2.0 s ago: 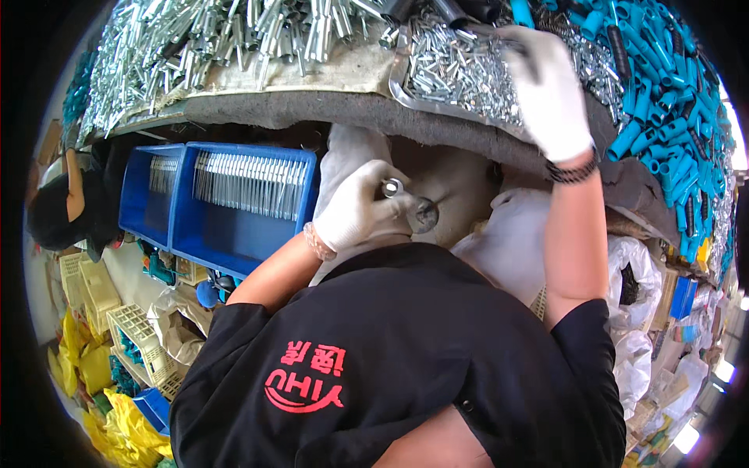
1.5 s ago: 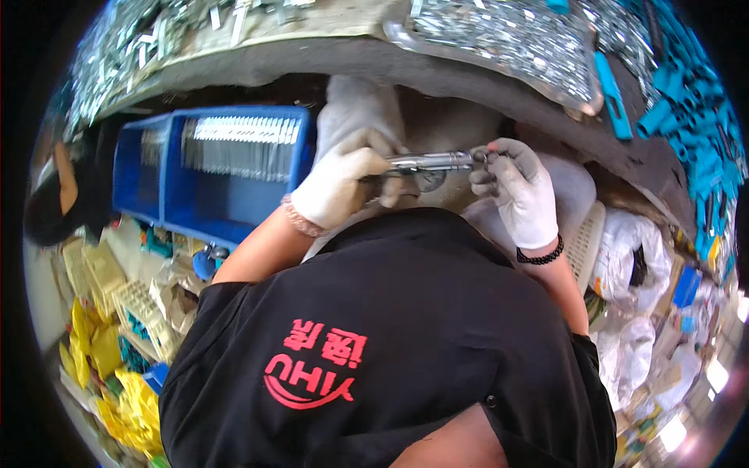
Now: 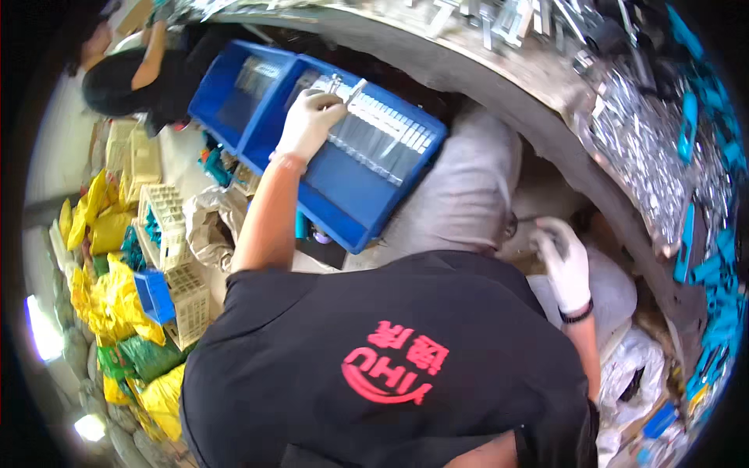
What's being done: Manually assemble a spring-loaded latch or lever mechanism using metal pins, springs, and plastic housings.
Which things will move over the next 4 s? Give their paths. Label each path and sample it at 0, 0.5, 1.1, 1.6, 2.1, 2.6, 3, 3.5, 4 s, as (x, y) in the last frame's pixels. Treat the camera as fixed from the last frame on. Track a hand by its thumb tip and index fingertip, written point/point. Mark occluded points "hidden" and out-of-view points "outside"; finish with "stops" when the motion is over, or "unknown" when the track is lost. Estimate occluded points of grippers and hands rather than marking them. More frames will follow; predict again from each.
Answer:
silver metal cylinder assembly: (350, 94) (545, 202) (531, 259) (543, 267) (554, 266) (555, 244) (538, 264) (496, 267) hidden
teal slotted plastic housing: (685, 242) (685, 242) (685, 242) (685, 242) (685, 242) (699, 246) (589, 277) (538, 280) (548, 230)
coil spring: hidden (567, 199) (561, 267) (566, 274) hidden hidden hidden hidden hidden
flat metal lever strip: hidden (550, 241) (581, 272) (568, 277) (577, 261) (588, 242) hidden hidden hidden
left hand: (334, 109)/(331, 104) (513, 231)/(530, 221) (509, 274)/(521, 248) (530, 267)/(524, 251) (534, 264)/(531, 250) (535, 230)/(538, 234) (528, 253)/(524, 251) (532, 253)/(527, 248) (551, 244)/(545, 244)
right hand: (539, 237)/(538, 220) (545, 246)/(549, 233) (570, 269)/(573, 269) (577, 270)/(570, 267) (582, 270)/(583, 262) (694, 268)/(702, 256) (600, 287)/(604, 273) (553, 283)/(555, 273) (647, 127)/(651, 115)

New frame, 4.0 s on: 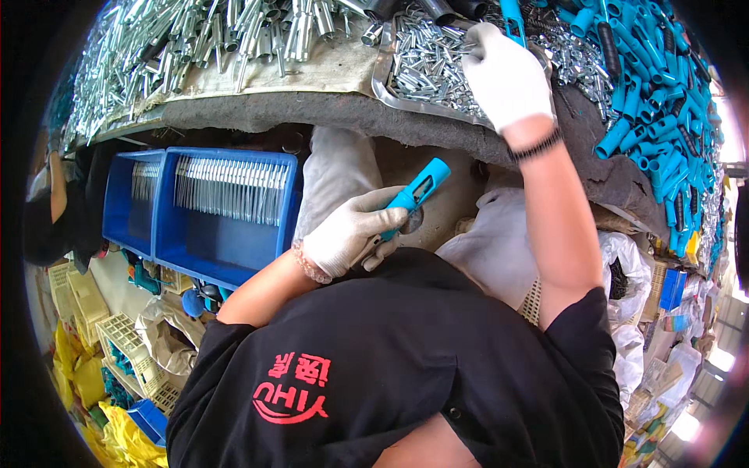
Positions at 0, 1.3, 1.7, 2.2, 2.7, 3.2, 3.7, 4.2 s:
silver metal cylinder assembly: hidden hidden hidden (383, 232) (374, 242) (366, 251) (360, 243) (370, 241)
teal slotted plastic housing: (414, 195) (424, 217) (432, 201) (423, 164) (439, 167) (393, 181) (389, 160) (414, 168)
left hand: (414, 205)/(421, 209) (417, 233)/(427, 220) (419, 223)/(428, 205) (407, 177)/(423, 162) (427, 200)/(427, 156) (383, 170)/(408, 179) (363, 143)/(408, 180) (378, 142)/(426, 187)
right hand: (473, 57)/(475, 45) (430, 231)/(440, 210) (447, 199)/(450, 166) (501, 106)/(502, 100) (431, 184)/(454, 178) (483, 78)/(482, 70) (435, 167)/(436, 158) (418, 175)/(416, 174)

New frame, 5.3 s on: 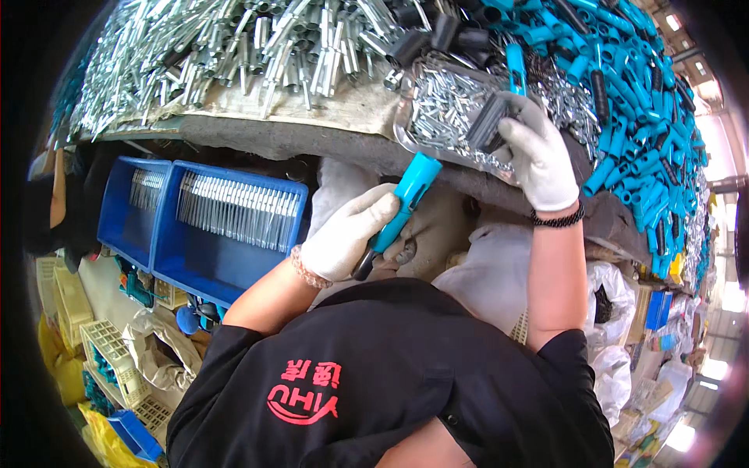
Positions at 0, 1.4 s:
teal slotted plastic housing: (405, 201) (439, 219)
black plastic sleeve: (489, 122) (471, 217)
left hand: (395, 188)/(416, 207) (458, 244)/(451, 196)
right hand: (502, 120)/(494, 99) (566, 175)/(568, 164)

